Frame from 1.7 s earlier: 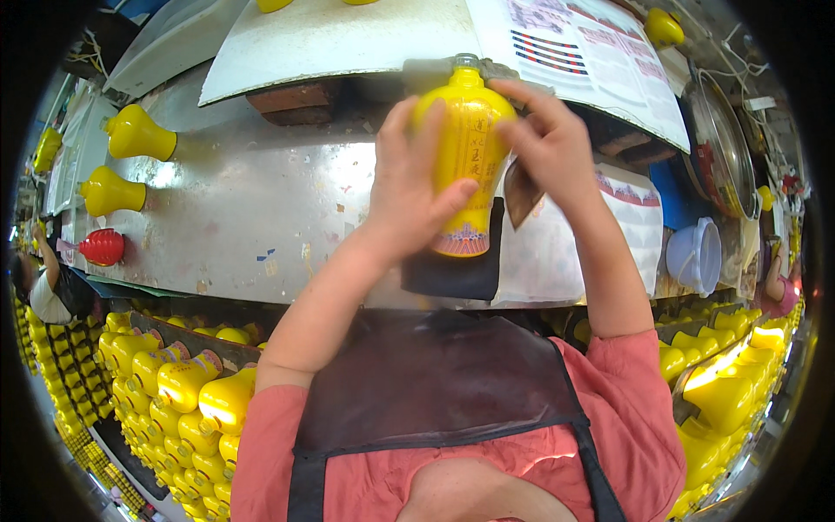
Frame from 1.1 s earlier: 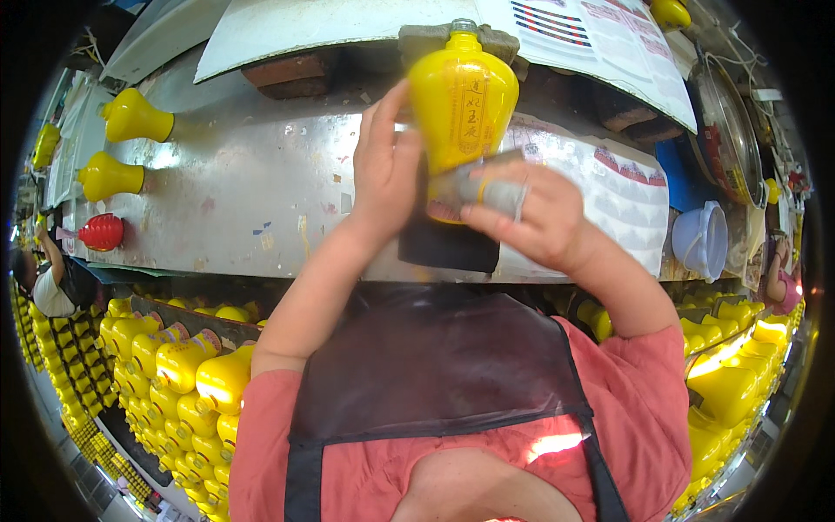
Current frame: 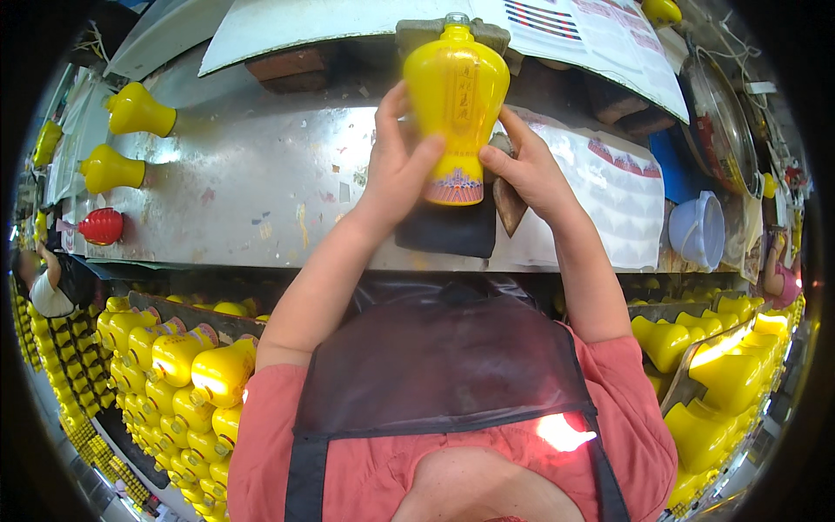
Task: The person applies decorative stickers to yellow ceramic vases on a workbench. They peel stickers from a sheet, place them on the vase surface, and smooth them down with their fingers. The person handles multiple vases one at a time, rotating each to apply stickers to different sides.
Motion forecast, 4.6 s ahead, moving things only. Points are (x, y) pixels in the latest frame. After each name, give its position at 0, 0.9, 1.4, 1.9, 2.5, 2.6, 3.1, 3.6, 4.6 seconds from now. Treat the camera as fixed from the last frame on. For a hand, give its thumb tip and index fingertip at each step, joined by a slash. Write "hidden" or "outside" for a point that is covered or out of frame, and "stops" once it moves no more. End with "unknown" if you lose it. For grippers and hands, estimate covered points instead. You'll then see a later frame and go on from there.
brown scraper card: (509, 202) (499, 158) (512, 152) (525, 146) (526, 156) (535, 131) (468, 137) (481, 183) (506, 198)
left hand: (437, 141)/(403, 87) (437, 53)/(442, 48) (449, 57)/(444, 51) (459, 82)/(457, 45) (474, 102)/(455, 42) (476, 110)/(453, 41) (440, 81)/(418, 42) (435, 76)/(415, 51) (428, 143)/(394, 80)
right hand: (476, 148)/(484, 102) (471, 105)/(479, 45) (469, 122)/(478, 53) (480, 70)/(482, 58) (493, 86)/(478, 53) (508, 54)/(491, 43) (493, 159)/(484, 148) (494, 198)/(495, 196) (495, 141)/(500, 97)

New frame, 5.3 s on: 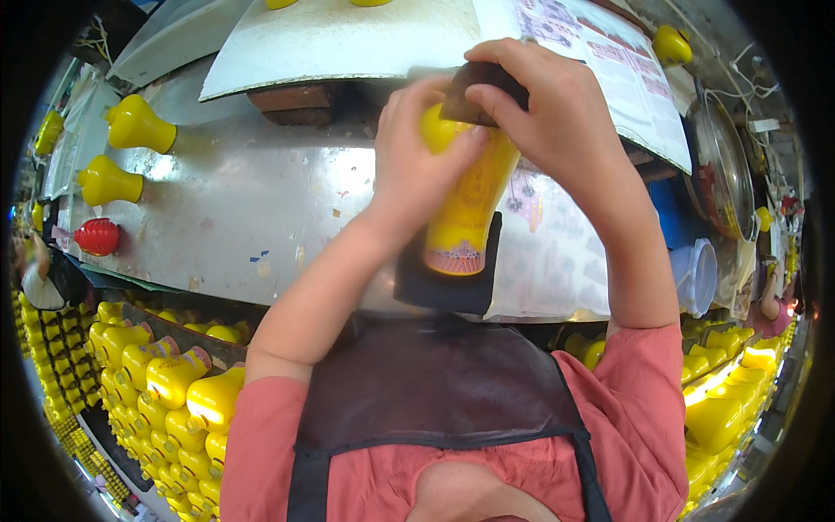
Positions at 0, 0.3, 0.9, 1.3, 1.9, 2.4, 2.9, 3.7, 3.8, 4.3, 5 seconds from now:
yellow ceramic vase: (466, 180) (468, 181) (470, 176) (468, 178) (469, 173) (468, 178) (467, 180) (472, 180) (471, 181) (470, 160) (469, 169)
brown scraper card: (480, 94) (488, 72) (513, 103) (500, 78) (518, 136) (528, 180) (508, 106) (476, 90) (476, 88) (483, 90) (492, 93)
left hand: (478, 135)/(447, 91) (459, 108)/(451, 91) (449, 110)/(453, 95) (459, 118)/(445, 91) (454, 106)/(463, 95) (439, 120)/(453, 97) (445, 120)/(443, 85) (457, 145)/(425, 78) (460, 140)/(426, 74) (440, 98)/(435, 70) (480, 196)/(422, 101)
right hand: (483, 88)/(481, 62) (487, 75)/(485, 49) (513, 95)/(526, 70) (499, 76)/(500, 53) (445, 280)/(437, 272) (512, 197)/(534, 176) (508, 113)/(518, 82) (477, 82)/(472, 65) (475, 77)/(471, 58) (458, 231)/(440, 215) (497, 85)/(496, 62)

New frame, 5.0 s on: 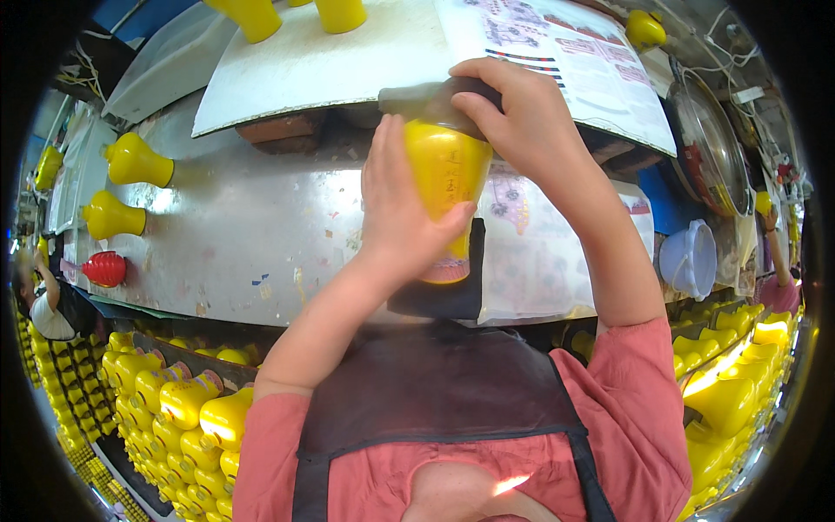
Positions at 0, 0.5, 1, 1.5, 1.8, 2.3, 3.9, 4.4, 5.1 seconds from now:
yellow ceramic vase: (446, 180) (440, 181) (436, 181) (427, 175) stops
brown scraper card: (459, 104) (484, 193) (464, 188) (481, 228) (514, 263) (533, 282) (558, 347) (689, 254) (519, 309)
purple flower sticker: (506, 202) (506, 202) (506, 202) (506, 202) (506, 202) (506, 202) (506, 202) (506, 202) (544, 246)
left hand: (461, 205)/(394, 121) (445, 229)/(393, 159) (456, 266)/(430, 183) (438, 262)/(399, 181) (434, 226)/(374, 146) (440, 210)/(410, 150) (443, 200)/(418, 148) (430, 201)/(405, 152) (438, 199)/(406, 148)
right hand: (462, 96)/(460, 73) (495, 208)/(493, 205) (470, 210)/(474, 203) (489, 235)/(489, 215) (515, 227)/(510, 211) (541, 242)/(535, 212) (571, 297)/(570, 276) (706, 229)/(707, 233) (533, 267)/(526, 241)

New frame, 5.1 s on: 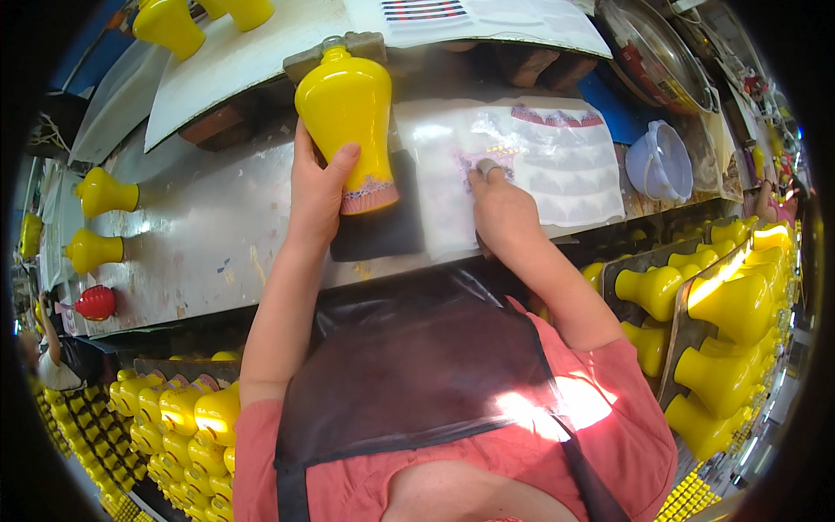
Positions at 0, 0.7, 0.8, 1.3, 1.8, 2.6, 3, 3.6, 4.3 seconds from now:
brown scraper card: (484, 245) (660, 163) (664, 164) (507, 225) (524, 270) (505, 263) hidden hidden (550, 254)
purple flower sticker: (485, 170) (487, 173) (487, 173) (483, 171) (487, 168) (496, 174) (499, 185) (498, 221) (495, 217)
left hand: (357, 142)/(325, 109) (349, 144)/(323, 111) (349, 144)/(322, 113) (352, 143)/(323, 110) (358, 140)/(326, 108) (357, 139)/(328, 106) (354, 140)/(328, 105) (356, 139)/(324, 109) (347, 117)/(314, 90)
right hand: (487, 199)/(475, 175) (669, 133)/(670, 137) (658, 140)/(659, 146) (491, 180)/(490, 174) (516, 222)/(515, 201) (486, 216)/(495, 185) (495, 213)/(504, 179) (477, 256)/(479, 220) (516, 205)/(515, 209)

